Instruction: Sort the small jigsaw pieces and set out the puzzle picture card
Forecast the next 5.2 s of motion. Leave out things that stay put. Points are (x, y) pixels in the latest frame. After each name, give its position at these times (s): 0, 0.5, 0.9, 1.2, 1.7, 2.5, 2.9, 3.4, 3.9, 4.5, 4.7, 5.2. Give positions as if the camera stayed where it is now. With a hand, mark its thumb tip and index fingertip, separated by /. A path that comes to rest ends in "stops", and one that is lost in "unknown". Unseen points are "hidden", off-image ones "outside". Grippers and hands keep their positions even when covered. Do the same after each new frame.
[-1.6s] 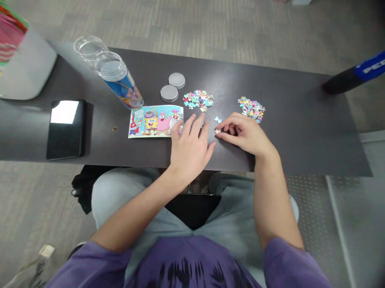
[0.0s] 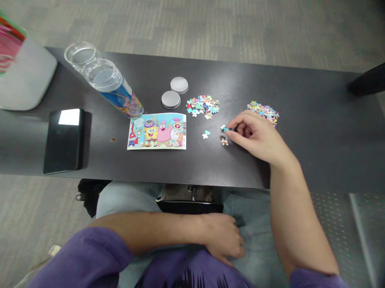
SpongeBob picture card: (157, 132) (157, 132) (157, 132) (157, 132) (155, 131) (158, 132) (153, 130) (148, 128) stops
clear tube with blue cartoon label: (117, 91) (117, 91) (117, 91) (117, 91) (117, 91) (117, 91) (117, 91) (117, 91) (117, 91) (107, 89) (105, 88) (101, 87)
left hand: (231, 264)/(234, 249) (241, 264)/(236, 253) (222, 148)/(224, 152) (199, 137)/(204, 136) (214, 149)/(191, 118) (189, 139)/(185, 118) (182, 136)/(178, 115) (177, 135)/(173, 112) (171, 137)/(160, 123) (120, 102)/(69, 60) (121, 100)/(83, 68) (122, 101)/(91, 90)
right hand: (224, 135)/(229, 133) (222, 127)/(224, 123) (214, 124)/(205, 116) (219, 120)/(213, 109) (220, 120)/(217, 114) (221, 120)/(219, 113) (221, 120)/(219, 114) (221, 120)/(220, 113) (221, 121)/(221, 110) (221, 121)/(221, 110) (220, 122)/(220, 112) (223, 121)/(226, 111)

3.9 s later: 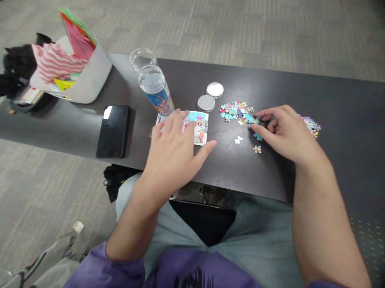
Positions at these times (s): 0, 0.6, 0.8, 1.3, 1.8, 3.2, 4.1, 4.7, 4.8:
left hand: (206, 138)/(195, 125) (164, 102)/(132, 65) (166, 101)/(140, 72) (166, 101)/(142, 90) (183, 131)/(174, 133) (184, 130)/(176, 132) (232, 143)/(236, 137) (276, 140)/(257, 125) (289, 143)/(259, 125)
right hand: (253, 128)/(252, 117) (253, 128)/(253, 117) (252, 129)/(252, 118) (255, 128)/(258, 118) (211, 111)/(214, 85) unknown

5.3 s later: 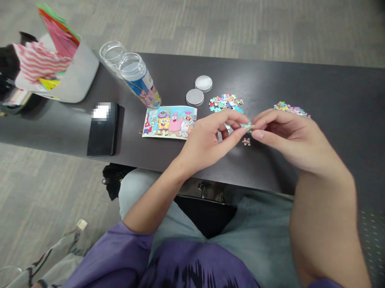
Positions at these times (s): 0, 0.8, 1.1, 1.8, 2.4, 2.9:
pale turquoise patterned jigsaw piece: (247, 126) (228, 129) (230, 131) (231, 148) stops
left hand: (252, 132)/(248, 129) (222, 129)/(228, 126) (223, 132)/(230, 131) (224, 146)/(230, 149) (221, 152)/(225, 147) (220, 150)/(223, 146)
right hand: (243, 139)/(255, 134) (249, 146)/(251, 139) (247, 143)/(249, 140) (250, 138)/(242, 133) (247, 138)/(242, 132) (242, 140)/(240, 133)

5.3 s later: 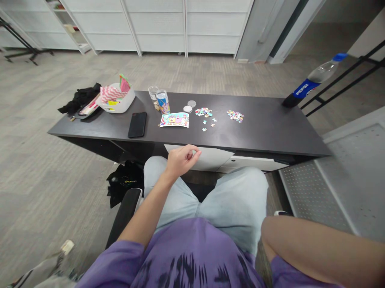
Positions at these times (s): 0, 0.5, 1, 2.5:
left hand: (197, 152)/(196, 154) (192, 151)/(192, 152) (202, 137)/(201, 141) (200, 134)/(203, 134)

